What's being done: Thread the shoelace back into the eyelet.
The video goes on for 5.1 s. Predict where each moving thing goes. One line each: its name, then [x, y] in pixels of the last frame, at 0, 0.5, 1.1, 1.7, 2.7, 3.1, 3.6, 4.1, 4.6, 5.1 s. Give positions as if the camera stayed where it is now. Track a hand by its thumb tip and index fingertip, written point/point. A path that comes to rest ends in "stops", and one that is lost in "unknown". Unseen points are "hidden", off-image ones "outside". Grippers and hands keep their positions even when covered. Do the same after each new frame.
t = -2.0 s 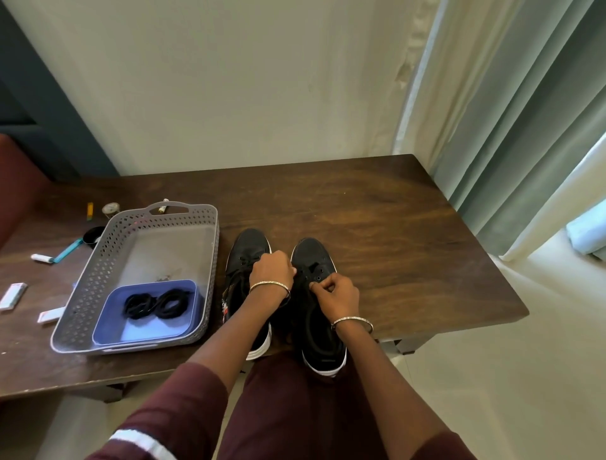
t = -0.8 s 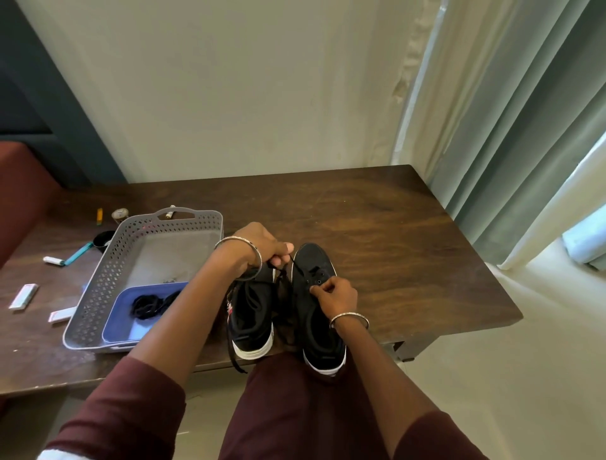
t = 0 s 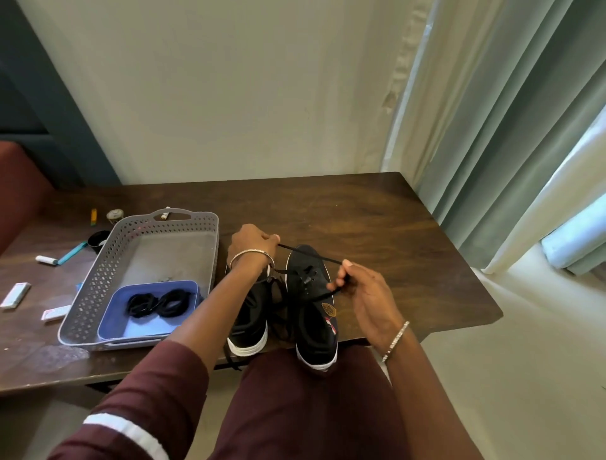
black shoelace: [317, 257] [330, 262] [329, 263] [328, 266] [289, 271] [303, 273] [307, 272] [311, 272] stops
left hand: [277, 235]/[272, 242] [268, 227]/[266, 236] [317, 257]/[325, 258] [280, 247]/[287, 250] [296, 259]/[296, 262] [308, 261]/[311, 266] [301, 262]/[302, 264] [308, 272]/[308, 277] [308, 273]/[311, 281] [308, 275]/[311, 283]
right hand: [343, 262]/[339, 276] [359, 253]/[350, 267] [337, 260]/[337, 272] [366, 269]/[362, 261] [304, 301]/[316, 273] [310, 312]/[317, 279] [326, 300]/[320, 275] [325, 290]/[319, 275] [320, 280]/[319, 278] [326, 285]/[321, 275]

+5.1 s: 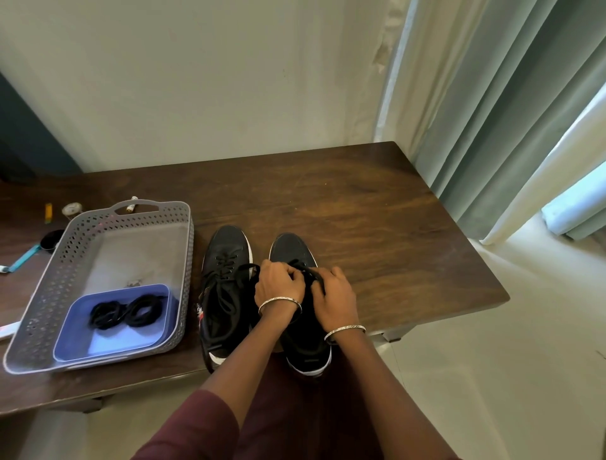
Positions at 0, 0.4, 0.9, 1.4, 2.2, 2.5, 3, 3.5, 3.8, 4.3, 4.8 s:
black shoelace: [300, 268] [299, 269] [300, 268] [299, 269] [302, 266] [300, 267] [297, 265] [294, 270] [304, 265] [290, 268] [284, 267]
left hand: [295, 270]/[298, 279] [297, 269]/[297, 275] [297, 269]/[294, 275] [300, 269]/[300, 275] [295, 268]/[298, 270] [296, 267]/[298, 270] [303, 283]/[280, 289] [298, 285]/[275, 295] stops
right hand: [315, 281]/[309, 269] [317, 281]/[307, 270] [316, 282]/[305, 271] [315, 279]/[310, 270] [314, 267]/[310, 263] [308, 267]/[307, 270] [314, 260]/[307, 261] [309, 274]/[318, 273] [325, 235]/[326, 242] [300, 256]/[300, 264] [307, 279]/[315, 285]

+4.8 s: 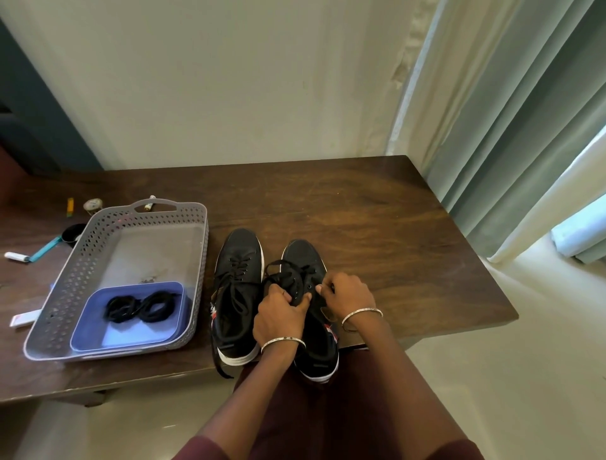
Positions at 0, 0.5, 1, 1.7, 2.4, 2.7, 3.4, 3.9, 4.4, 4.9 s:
black shoelace: [296, 272] [313, 276] [319, 275] [312, 281] [313, 281] [311, 280] [308, 282] [297, 278] [305, 298] [322, 292]
left hand: [308, 292]/[287, 301] [307, 291]/[288, 301] [307, 291]/[288, 301] [311, 292]/[304, 280] [295, 280]/[289, 283] [284, 278]/[281, 290] [282, 283]/[287, 293] [288, 265]/[289, 284] [270, 268]/[267, 292] [250, 255]/[245, 267]
right hand: [318, 285]/[326, 292] [329, 270]/[337, 275] [325, 276]/[327, 279] [316, 275]/[324, 285] [326, 280]/[332, 288] [328, 280]/[333, 288] [327, 278]/[331, 288] [310, 270]/[309, 278] [326, 303]/[326, 321] [394, 315]/[390, 341]

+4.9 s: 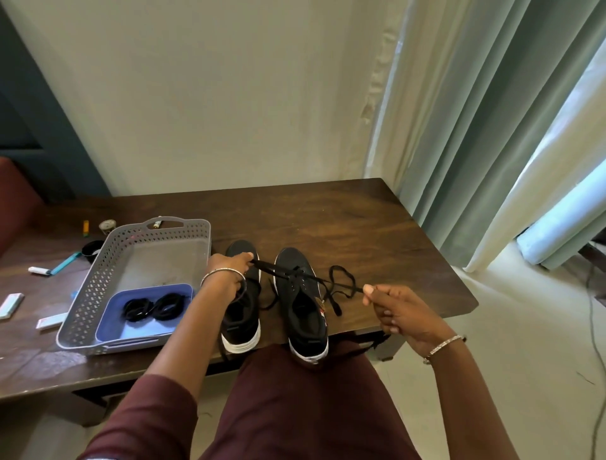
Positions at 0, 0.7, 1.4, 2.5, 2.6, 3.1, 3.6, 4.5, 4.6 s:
black shoelace: [311, 278] [325, 299] [317, 297] [300, 279] [301, 278] [305, 277] [303, 278] [299, 278] [298, 282]
left hand: [251, 255]/[246, 265] [321, 291]/[329, 289] [277, 289]/[283, 285] [294, 275]/[295, 275] [296, 276]/[297, 277] [300, 278]/[302, 278] [300, 278]/[300, 276] [301, 292]/[292, 299] [300, 292]/[292, 300]
right hand: [365, 287]/[364, 306] [321, 289]/[325, 314] [335, 316]/[339, 319] [302, 289]/[304, 277] [305, 284]/[304, 277] [313, 283]/[306, 280] [305, 276]/[304, 280] [304, 276]/[313, 284] [304, 280]/[314, 287]

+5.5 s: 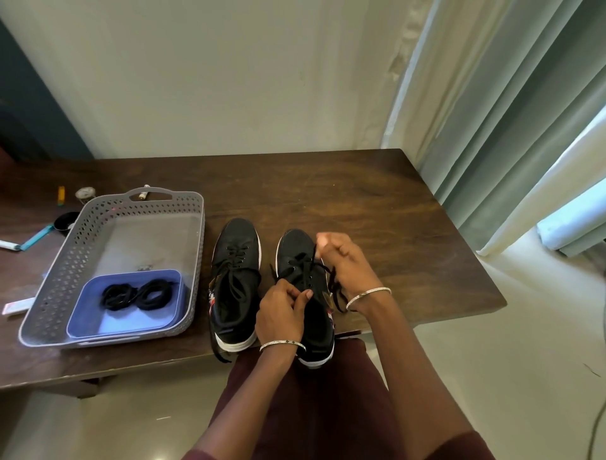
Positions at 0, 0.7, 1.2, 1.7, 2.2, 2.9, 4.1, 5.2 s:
black shoelace: [317, 267] [316, 259] [312, 273] [326, 272] [312, 270] [306, 267] [316, 276] [343, 279]
left hand: [308, 288]/[297, 297] [309, 289]/[296, 297] [308, 291]/[300, 287] [313, 296]/[303, 282] [307, 293]/[304, 275] [300, 267]/[300, 261] [304, 297]/[307, 277] [300, 298]/[311, 276]
right hand: [320, 239]/[318, 259] [324, 238]/[318, 250] [317, 272]/[321, 281] [337, 270]/[333, 281] [316, 264]/[319, 276] [310, 271]/[311, 268] [317, 263]/[320, 283] [353, 281]/[357, 286]

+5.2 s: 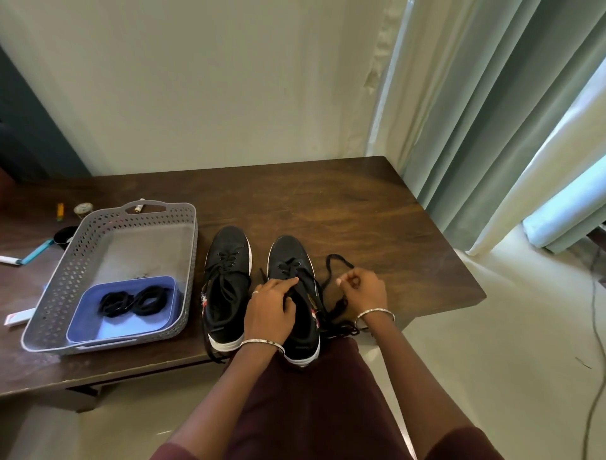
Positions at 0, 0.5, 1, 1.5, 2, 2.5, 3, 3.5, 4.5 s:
black shoelace: [329, 278] [315, 271] [330, 264] [351, 278] [315, 264] [330, 253] [314, 277] [300, 252] [294, 249]
left hand: [287, 297]/[297, 275] [291, 280]/[300, 275] [319, 257]/[320, 258] [289, 263]/[295, 240] [265, 240]/[273, 234] [307, 208]/[325, 175] [294, 305]/[284, 279] [283, 275]/[283, 265] [273, 257]/[283, 252]
right hand: [338, 280]/[342, 284] [323, 270]/[322, 285] [341, 259]/[340, 284] [376, 247]/[367, 271] [357, 280]/[348, 304] [348, 276]/[333, 272] [312, 281]/[315, 278] [297, 252]/[295, 253] [295, 250]/[297, 258]

